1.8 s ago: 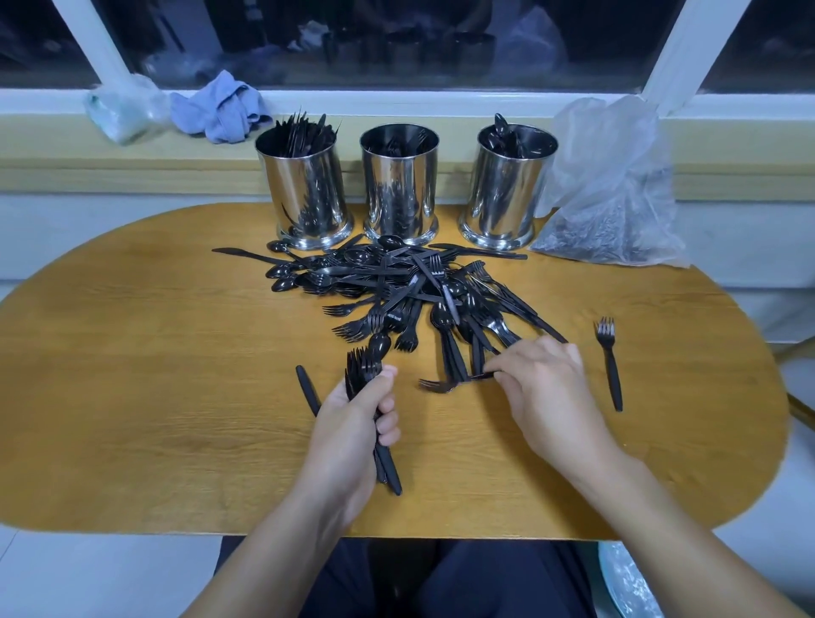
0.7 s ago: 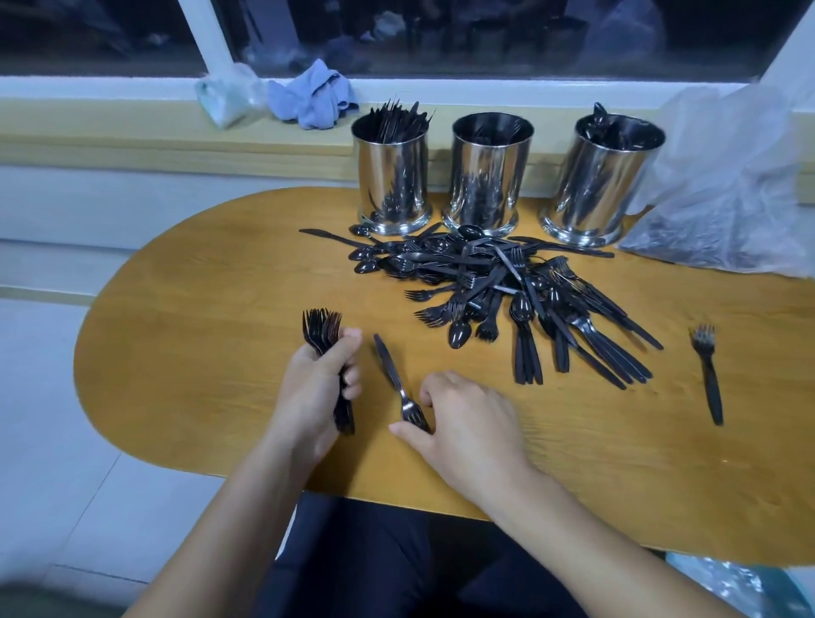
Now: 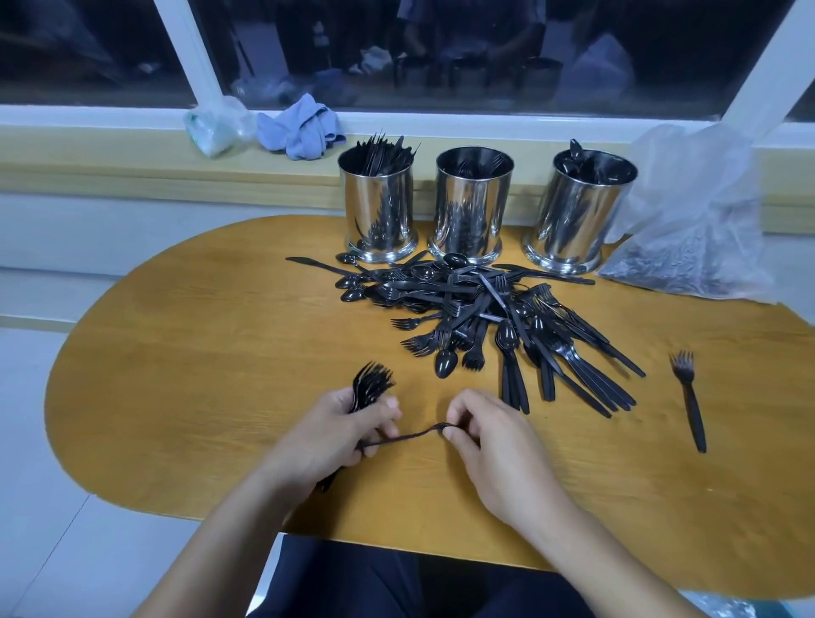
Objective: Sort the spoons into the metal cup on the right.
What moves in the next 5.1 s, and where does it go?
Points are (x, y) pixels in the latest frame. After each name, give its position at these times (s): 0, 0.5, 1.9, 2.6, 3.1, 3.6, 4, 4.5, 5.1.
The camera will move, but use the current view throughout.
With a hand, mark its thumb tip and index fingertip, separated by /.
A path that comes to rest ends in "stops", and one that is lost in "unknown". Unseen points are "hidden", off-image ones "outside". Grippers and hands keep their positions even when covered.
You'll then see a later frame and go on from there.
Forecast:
bunch of black plastic forks: (357, 418) (390, 405) (384, 396) (379, 394) (379, 393) (380, 394) (381, 395) (380, 395) (374, 388)
black plastic fork: (407, 436) (402, 395) hidden hidden hidden hidden hidden hidden hidden
black plastic fork: hidden hidden hidden hidden hidden hidden hidden (437, 333) (399, 364)
left hand: (396, 400)/(396, 415) (416, 385)/(431, 393) (409, 353)/(416, 368) (395, 357)/(393, 382) (398, 357)/(394, 381) (400, 357)/(394, 377) (400, 356)/(396, 374) stops
right hand: (447, 429)/(453, 428) (482, 358)/(467, 343) (417, 367)/(416, 364) (476, 315)/(457, 293) (455, 329)/(443, 326) (476, 312)/(465, 298) (488, 321)/(485, 322) (449, 327)/(438, 325) (408, 374)/(406, 392)

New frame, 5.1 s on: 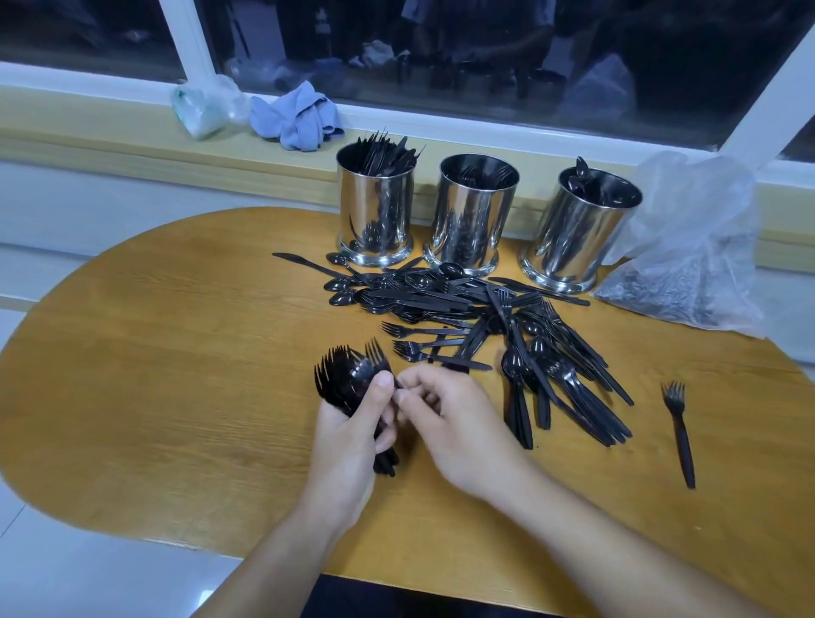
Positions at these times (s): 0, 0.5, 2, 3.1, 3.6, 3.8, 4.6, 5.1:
bunch of black plastic forks: (363, 408) (362, 405) (365, 407) (367, 407) (360, 418) (362, 420) (363, 418) (392, 407)
few black plastic forks: hidden hidden hidden (475, 353) (475, 353) (474, 358) (455, 383) (427, 401)
left hand: (391, 372)/(390, 390) (372, 370)/(398, 376) (377, 372)/(387, 375) (393, 367)/(389, 373) (379, 375)/(378, 396) (387, 387)/(386, 379) (384, 383)/(386, 378) (435, 379)/(422, 394)
right hand: (401, 394)/(398, 414) (424, 344)/(424, 352) (429, 342)/(427, 330) (394, 406)/(397, 424) (500, 358)/(472, 335) (503, 356)/(461, 327) (453, 377)/(449, 375) (414, 412)/(429, 431)

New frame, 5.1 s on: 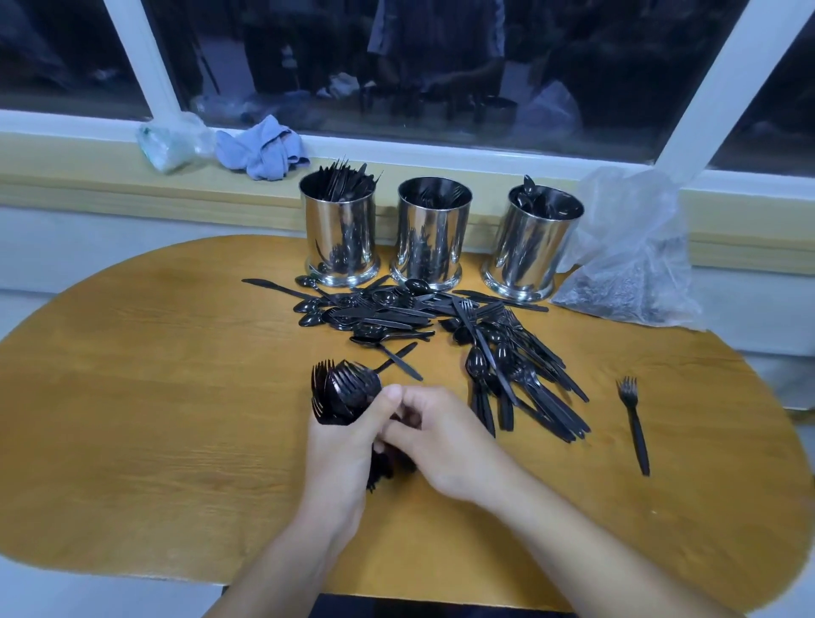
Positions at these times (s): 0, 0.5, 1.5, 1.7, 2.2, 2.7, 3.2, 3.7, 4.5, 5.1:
bunch of black plastic forks: (357, 418) (369, 424) (384, 431) (390, 428) (415, 400) (405, 420) (421, 425) (424, 441) (429, 441) (442, 429)
black plastic fork: hidden hidden (526, 348) (536, 342) (430, 405) hidden hidden hidden hidden hidden
black plastic fork: hidden hidden hidden hidden hidden hidden hidden (527, 391) (524, 399) (450, 407)
left hand: (396, 388)/(387, 403) (395, 389)/(391, 384) (406, 400)/(406, 390) (415, 393)/(418, 397) (445, 368)/(440, 384) (433, 394)/(430, 390) (451, 393)/(452, 395) (447, 407)/(451, 425) (459, 400)/(456, 438) (469, 396)/(465, 417)
right hand: (379, 422)/(395, 439) (521, 357)/(528, 344) (545, 377)/(541, 370) (551, 373)/(540, 372) (453, 420)/(459, 446) (529, 413)/(535, 406) (529, 408)/(533, 425) (526, 417)/(520, 403) (534, 412)/(542, 413) (535, 422)/(535, 419)

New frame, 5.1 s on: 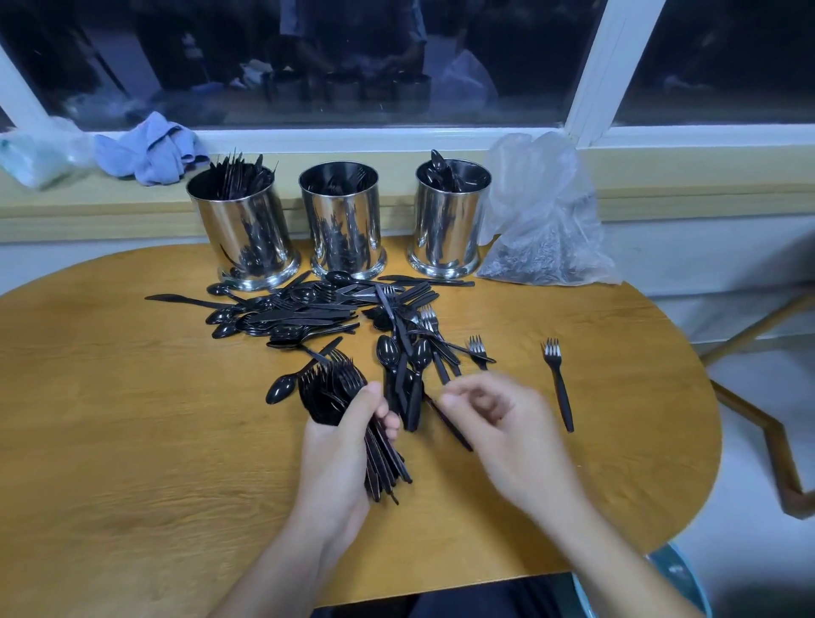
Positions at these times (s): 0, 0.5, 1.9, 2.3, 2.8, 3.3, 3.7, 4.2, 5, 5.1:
bunch of black plastic forks: (357, 426) (378, 435) (374, 432) (348, 427) (346, 423) (339, 415) (281, 279) (328, 124) (343, 160) (346, 165)
black plastic fork: (481, 362) (481, 362) (427, 414) (357, 421) hidden hidden hidden hidden hidden hidden
left hand: (381, 387)/(380, 409) (413, 393)/(403, 437) (402, 395)/(412, 390) (367, 387)/(371, 394) (379, 399)/(378, 402) (368, 392)/(373, 399) (316, 250)/(304, 276) (359, 119)/(335, 107) (364, 167)/(335, 119) (354, 155)/(342, 127)
right hand: (448, 402)/(447, 399) (554, 396)/(569, 405) (438, 416)/(446, 444) (431, 395)/(435, 406) (475, 385)/(469, 395) (385, 440)/(382, 441) (383, 332)/(378, 320) (330, 222)/(388, 176) (319, 211)/(371, 167) (324, 214)/(367, 169)

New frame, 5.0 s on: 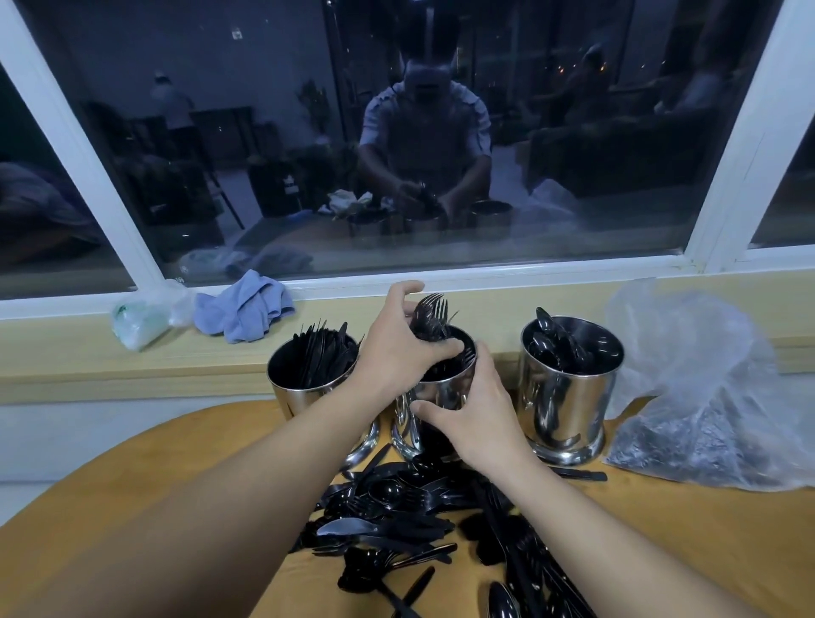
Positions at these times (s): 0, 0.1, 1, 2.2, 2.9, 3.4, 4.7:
bunch of black plastic forks: (436, 334) (438, 338) (435, 333) (435, 354) (421, 365) stops
left hand: (460, 343)/(427, 290) (447, 327)/(433, 296) (438, 281)/(421, 290) (450, 355)/(443, 335) (412, 574)/(419, 537) outside outside
right hand: (407, 402)/(466, 337) (413, 402)/(462, 340) (413, 408)/(450, 343) (419, 407)/(459, 342) outside/(526, 593) outside outside

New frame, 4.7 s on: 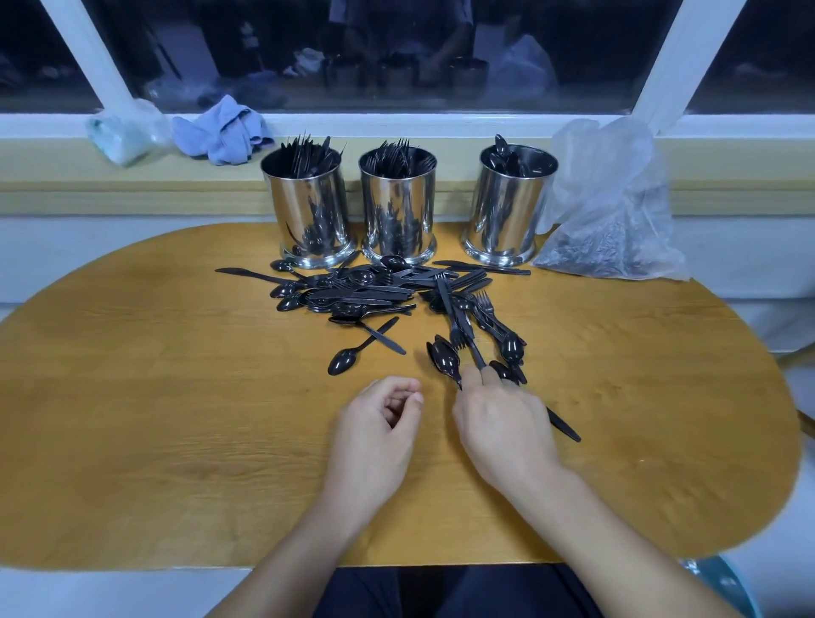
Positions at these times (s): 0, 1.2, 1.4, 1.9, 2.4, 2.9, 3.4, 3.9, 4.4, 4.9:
bunch of black plastic spoons: (456, 380) (411, 410) (415, 412) (399, 403) (371, 408) (377, 413) (381, 406) (377, 403) (374, 409) (376, 414)
black plastic spoon: (535, 401) (524, 405) (524, 405) (409, 399) hidden hidden hidden hidden hidden hidden
black plastic spoon: hidden hidden hidden hidden hidden (506, 344) (412, 364) (378, 393) hidden hidden
left hand: (418, 394)/(423, 388) (424, 376)/(426, 357) (430, 380)/(431, 358) (413, 364)/(418, 360) (393, 386)/(383, 336) (393, 368)/(398, 351) (398, 356)/(386, 332) (378, 353)/(385, 350) (390, 362)/(386, 347) (390, 364)/(386, 352)
right hand: (474, 406)/(477, 405) (522, 410)/(535, 418) (524, 414)/(529, 418) (422, 445)/(417, 433) (497, 343)/(501, 327) (522, 356)/(517, 354) (453, 392)/(448, 382) (478, 320)/(470, 306) (461, 300)/(458, 297) (451, 341)/(451, 342)

